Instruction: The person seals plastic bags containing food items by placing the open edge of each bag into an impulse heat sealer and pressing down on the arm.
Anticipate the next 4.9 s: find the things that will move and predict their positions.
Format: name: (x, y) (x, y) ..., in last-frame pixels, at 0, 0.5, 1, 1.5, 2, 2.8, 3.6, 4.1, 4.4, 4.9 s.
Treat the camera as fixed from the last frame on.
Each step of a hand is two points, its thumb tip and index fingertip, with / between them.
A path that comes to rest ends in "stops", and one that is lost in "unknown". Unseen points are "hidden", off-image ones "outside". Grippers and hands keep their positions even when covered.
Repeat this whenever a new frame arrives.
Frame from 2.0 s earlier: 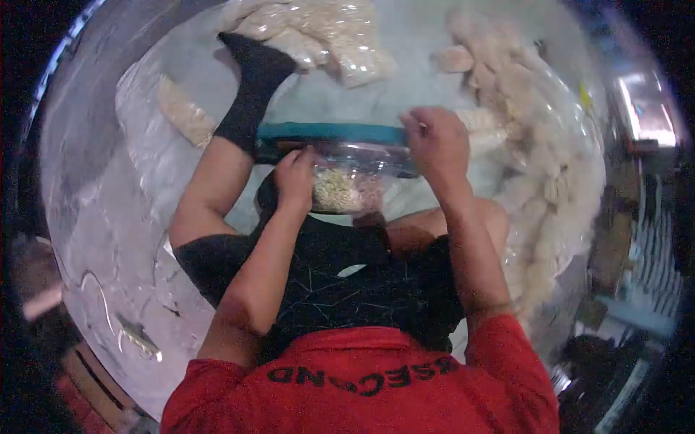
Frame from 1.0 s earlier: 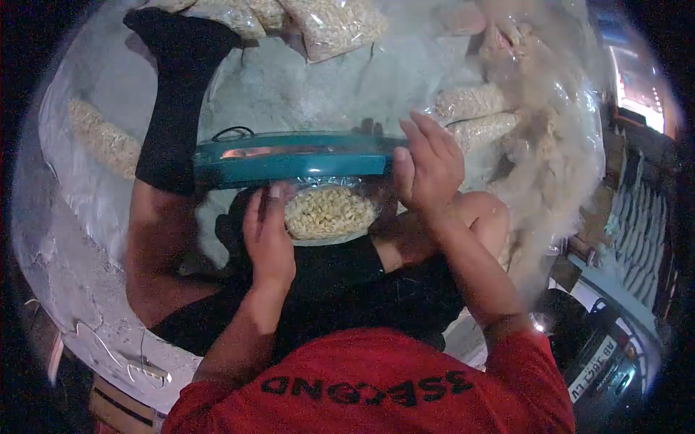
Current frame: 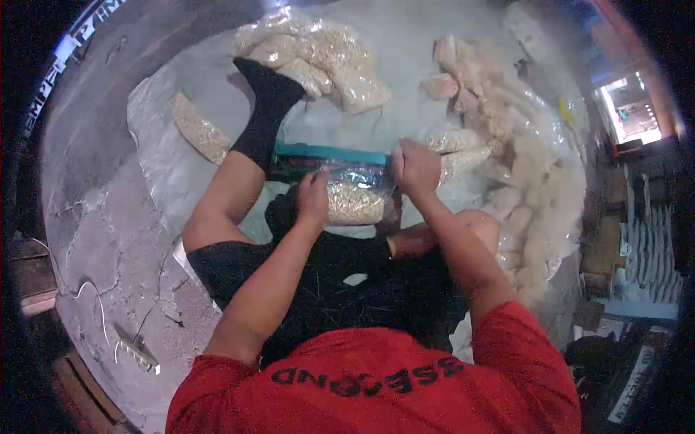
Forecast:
teal impulse heat sealer: (335, 159) (342, 157) (353, 161) stops
clear bag of pale food pieces: (356, 200) (356, 201) (357, 200) (470, 268) (484, 276) hidden (388, 33) stops
clear bag of pale food pieces: hidden hidden hidden hidden hidden (499, 333) (432, 244) (382, 222) (388, 218) (372, 214)
left hand: (325, 168)/(326, 172) (325, 168)/(329, 175) (332, 173)/(333, 176) (417, 224)/(440, 232) (459, 313)/(479, 289) (394, 92)/(387, 84) (411, 234)/(420, 219) (345, 217)/(346, 205) (365, 212)/(361, 201) (345, 193)/(342, 193)
right hand: (394, 151)/(403, 142) (415, 137)/(430, 135) (396, 174)/(405, 166) (483, 278)/(466, 251) (491, 280)/(481, 275) (487, 333)/(492, 344) (459, 256)/(462, 245) (423, 214)/(422, 207) (424, 205)/(422, 203) (406, 204)/(407, 201)

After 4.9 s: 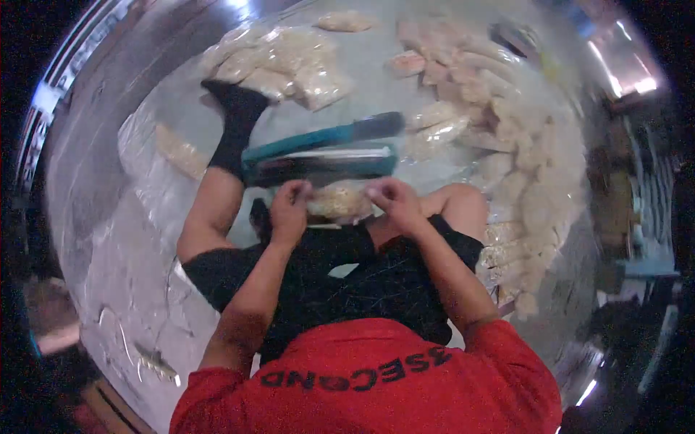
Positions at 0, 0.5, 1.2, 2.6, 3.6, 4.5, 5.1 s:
teal impulse heat sealer: (320, 155) (320, 155) (320, 155) (320, 155) (302, 151) (307, 159) (311, 163)
clear bag of pale food pieces: (340, 202) (344, 202) (333, 203) (327, 189) (322, 186) (319, 176) (329, 187)
left hand: (309, 186)/(308, 187) (302, 184)/(301, 184) (292, 181)/(292, 181) (291, 165)/(298, 168) (291, 164)/(297, 167) (289, 168)/(296, 170) (295, 172)/(303, 178)
right hand: (373, 186)/(376, 183) (381, 185)/(381, 176) (380, 170)/(379, 176) (368, 159)/(366, 167) (356, 129)/(363, 120) (360, 136)/(365, 134) (368, 143)/(374, 143)

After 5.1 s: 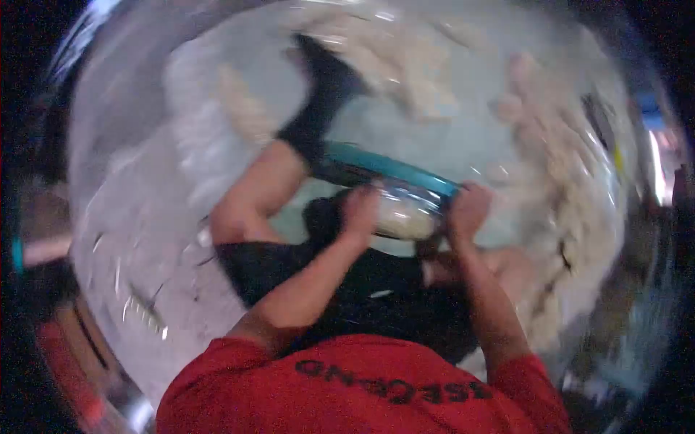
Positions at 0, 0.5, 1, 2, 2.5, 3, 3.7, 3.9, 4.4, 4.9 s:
teal impulse heat sealer: (389, 176) (390, 166) (392, 172) (403, 170) stops
clear bag of pale food pieces: (405, 216) (427, 199) (405, 208) (394, 209) (429, 248) (475, 295) (349, 163) (390, 8) (462, 85) (462, 85)
clear bag of pale food pieces: hidden hidden hidden hidden hidden hidden (518, 369) (518, 369) (516, 366) (553, 427)
left hand: (377, 186)/(380, 193) (380, 174)/(382, 180) (376, 179)/(378, 182) (379, 184)/(383, 189) (452, 274)/(450, 267) (502, 317)/(503, 293) (504, 209)/(495, 173) (448, 28)/(434, 27) (453, 271)/(449, 260) (485, 366)/(495, 331)
right hand: (460, 189)/(463, 188) (459, 186)/(467, 181) (471, 183)/(477, 179) (450, 210)/(462, 202) (440, 285)/(430, 270) (504, 335)/(509, 325) (474, 348)/(473, 348) (493, 349)/(498, 353) (490, 361)/(491, 362) (489, 393)/(498, 389)

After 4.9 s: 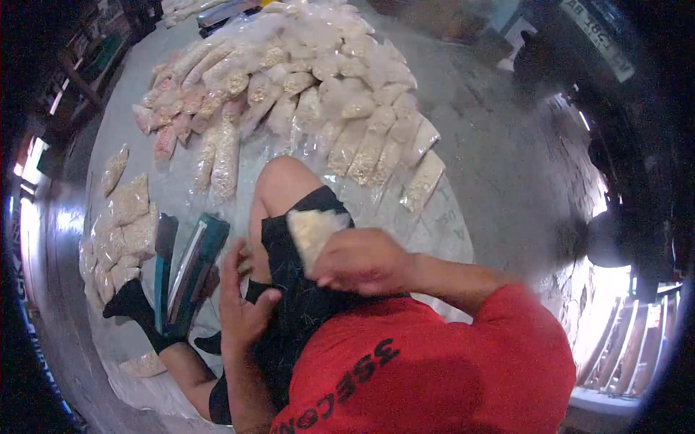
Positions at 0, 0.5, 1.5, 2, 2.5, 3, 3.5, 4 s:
clear bag of pale food pieces: (315, 235) (184, 313) (186, 311) (182, 305) (180, 304) (181, 301) (180, 305) (170, 305)
left hand: (280, 284)/(259, 256) (198, 313)/(195, 317) (191, 316)/(193, 314) (178, 304)/(182, 301) stops
right hand: (332, 278)/(318, 271) (198, 304)/(196, 292) (202, 250)/(203, 248) (198, 242)/(204, 246) (193, 241)/(197, 246) (194, 241)/(203, 245) (182, 219)/(186, 213) (176, 248)/(172, 239)

